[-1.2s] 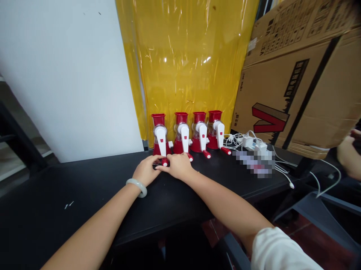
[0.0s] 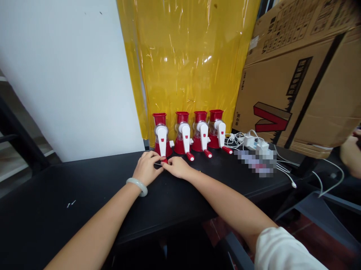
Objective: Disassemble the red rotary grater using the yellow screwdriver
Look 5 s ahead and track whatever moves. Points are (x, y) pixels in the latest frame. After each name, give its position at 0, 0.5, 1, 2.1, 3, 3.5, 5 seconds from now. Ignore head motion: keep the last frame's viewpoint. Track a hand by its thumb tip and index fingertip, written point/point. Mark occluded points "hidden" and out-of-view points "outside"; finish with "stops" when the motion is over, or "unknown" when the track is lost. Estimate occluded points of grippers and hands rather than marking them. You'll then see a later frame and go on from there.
red grater base: (162, 151) (162, 151) (162, 151) (162, 151) (162, 151) (164, 149) (156, 175)
clear plastic grater housing: (161, 131) (161, 131) (161, 131) (161, 131) (161, 131) (159, 130) (155, 148)
red food pusher: (160, 119) (160, 119) (160, 119) (160, 119) (160, 119) (158, 119) (155, 134)
white crank with red grip: (163, 146) (163, 146) (163, 146) (163, 146) (159, 148) (158, 149) (127, 169)
left hand: (162, 165)/(165, 161) (162, 165)/(166, 160) (159, 165)/(163, 150) (162, 166)/(169, 157) (162, 142)/(146, 131) (166, 130)/(151, 122) (147, 131)/(150, 119)
right hand: (161, 163)/(167, 171) (160, 163)/(167, 154) (158, 167)/(161, 151) (158, 167)/(161, 161) (160, 172)/(153, 156) (177, 168)/(173, 166) (164, 154)/(167, 150)

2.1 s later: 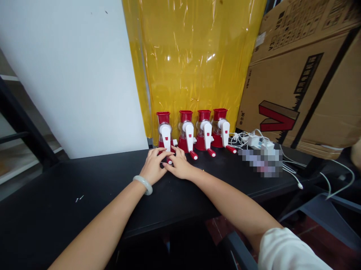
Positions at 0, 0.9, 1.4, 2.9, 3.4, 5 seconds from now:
red grater base: (166, 148) (166, 148) (167, 147) (160, 173) stops
clear plastic grater housing: (164, 130) (164, 130) (163, 128) (159, 146) stops
red food pusher: (164, 118) (164, 118) (162, 117) (159, 132) (140, 103) hidden
white crank with red grip: (167, 143) (162, 146) (161, 148) (132, 166) stops
left hand: (166, 164)/(172, 155) (166, 140)/(150, 129) (170, 128)/(155, 120) (151, 129)/(155, 118) (130, 93)/(131, 98) unknown
right hand: (162, 165)/(164, 159) (164, 169)/(157, 154) (180, 167)/(176, 164) (168, 152)/(170, 148) (169, 153)/(171, 149) (169, 155)/(170, 153)

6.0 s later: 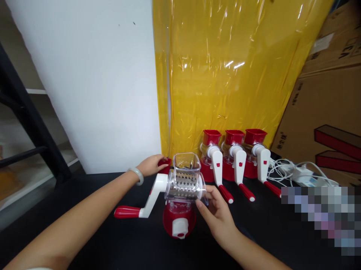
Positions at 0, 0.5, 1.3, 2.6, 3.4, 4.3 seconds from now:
clear plastic grater housing: (185, 179) (189, 193) (189, 200) (189, 199) (176, 199) (176, 199)
white crank with red grip: (147, 206) (148, 209) (142, 218) (142, 239) (91, 255) outside
metal grating drum: (185, 185) (186, 186) (187, 190) (187, 188) (178, 179) (192, 189)
left hand: (168, 164)/(167, 161) (168, 173)/(169, 178) (169, 178)/(165, 183) (167, 177)/(167, 180) (127, 164)/(135, 170) (160, 194)/(150, 187)
right hand: (197, 200)/(195, 191) (192, 204)/(191, 184) (192, 205)/(186, 189) (192, 206)/(188, 192) (183, 196)/(184, 185) (200, 192)/(197, 187)

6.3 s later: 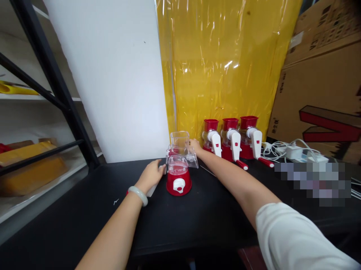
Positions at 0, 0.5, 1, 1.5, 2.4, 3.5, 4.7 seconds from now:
red grater base: (179, 183) (181, 183) (185, 183) (190, 180) (192, 180) (190, 181) (185, 184)
clear plastic grater housing: (180, 151) (180, 151) (187, 150) (209, 149) (205, 149) (196, 155) (178, 162)
left hand: (164, 164)/(164, 161) (177, 177)/(179, 159) (183, 179)/(181, 165) (182, 175)/(178, 170) (183, 175)/(171, 185) (183, 176)/(172, 181) (180, 180)/(189, 170)

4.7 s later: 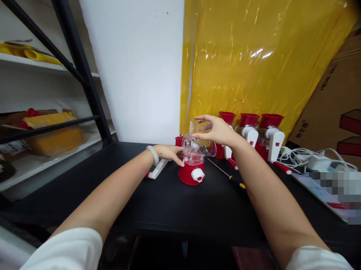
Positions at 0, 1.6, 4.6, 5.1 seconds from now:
red grater base: (192, 173) (193, 170) hidden (143, 142)
clear plastic grater housing: (196, 144) (205, 140) (206, 168) (203, 169)
right hand: (192, 136)/(193, 119) (211, 129)/(212, 107) (208, 161)/(214, 136) (207, 162)/(212, 138)

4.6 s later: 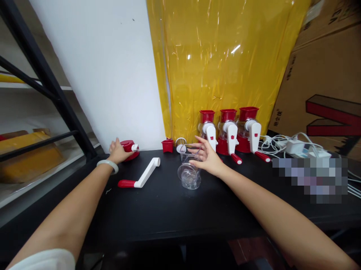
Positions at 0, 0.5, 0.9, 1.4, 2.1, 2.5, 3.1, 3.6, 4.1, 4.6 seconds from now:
clear plastic grater housing: (190, 171) (187, 172) (187, 173) (188, 170) (184, 171) (178, 165) (164, 148) (162, 149) (154, 145) (141, 145)
yellow and black screwdriver: hidden hidden hidden hidden hidden hidden (202, 163) (210, 168) (205, 169) (197, 154)
right hand: (189, 164)/(194, 137) (188, 164)/(193, 139) (189, 164)/(193, 139) (189, 165)/(194, 138) (187, 165)/(192, 140) (186, 166)/(187, 143) (207, 166)/(204, 166) (214, 178)/(212, 173) (213, 176)/(210, 173) (202, 157)/(204, 155)

